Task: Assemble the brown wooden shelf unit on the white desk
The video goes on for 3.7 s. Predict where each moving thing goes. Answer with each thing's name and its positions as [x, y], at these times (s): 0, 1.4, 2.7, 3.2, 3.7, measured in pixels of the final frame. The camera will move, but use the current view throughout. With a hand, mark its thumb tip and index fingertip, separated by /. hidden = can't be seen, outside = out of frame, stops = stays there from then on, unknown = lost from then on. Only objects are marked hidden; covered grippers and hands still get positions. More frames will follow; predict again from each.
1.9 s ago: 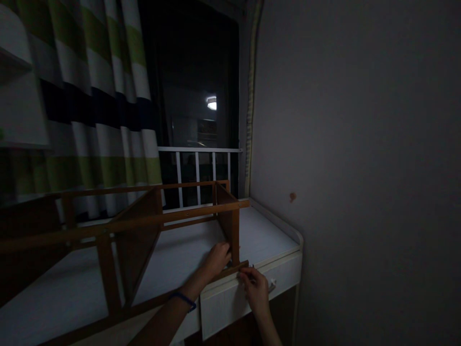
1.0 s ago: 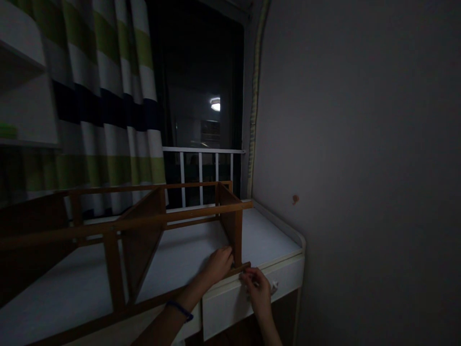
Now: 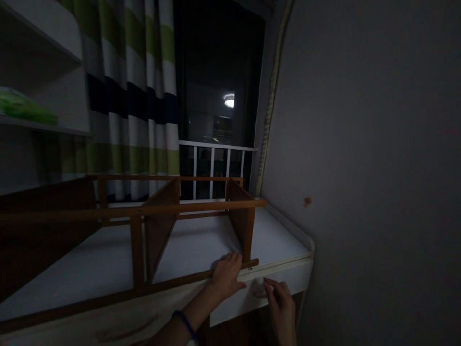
small black hex key: [264, 281] [254, 275] stops
left hand: [245, 288]/[242, 260] [243, 278]/[238, 264] stops
right hand: [267, 286]/[264, 282] [261, 286]/[257, 282] [262, 285]/[258, 280] [261, 285]/[258, 280] [257, 285]/[253, 282]

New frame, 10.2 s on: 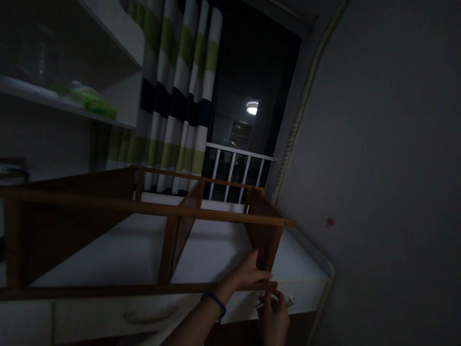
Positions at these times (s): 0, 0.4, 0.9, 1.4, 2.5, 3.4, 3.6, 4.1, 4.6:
small black hex key: [267, 293] [268, 295] [267, 295] [268, 292] [270, 295] [270, 290] [271, 287] stops
left hand: [271, 278]/[268, 260] [270, 277]/[267, 260] [271, 283]/[266, 255] [271, 272]/[267, 260] [272, 272]/[267, 260] [271, 264]/[264, 252] [259, 271]/[255, 269] [266, 291]/[269, 292] [268, 290]/[271, 291]

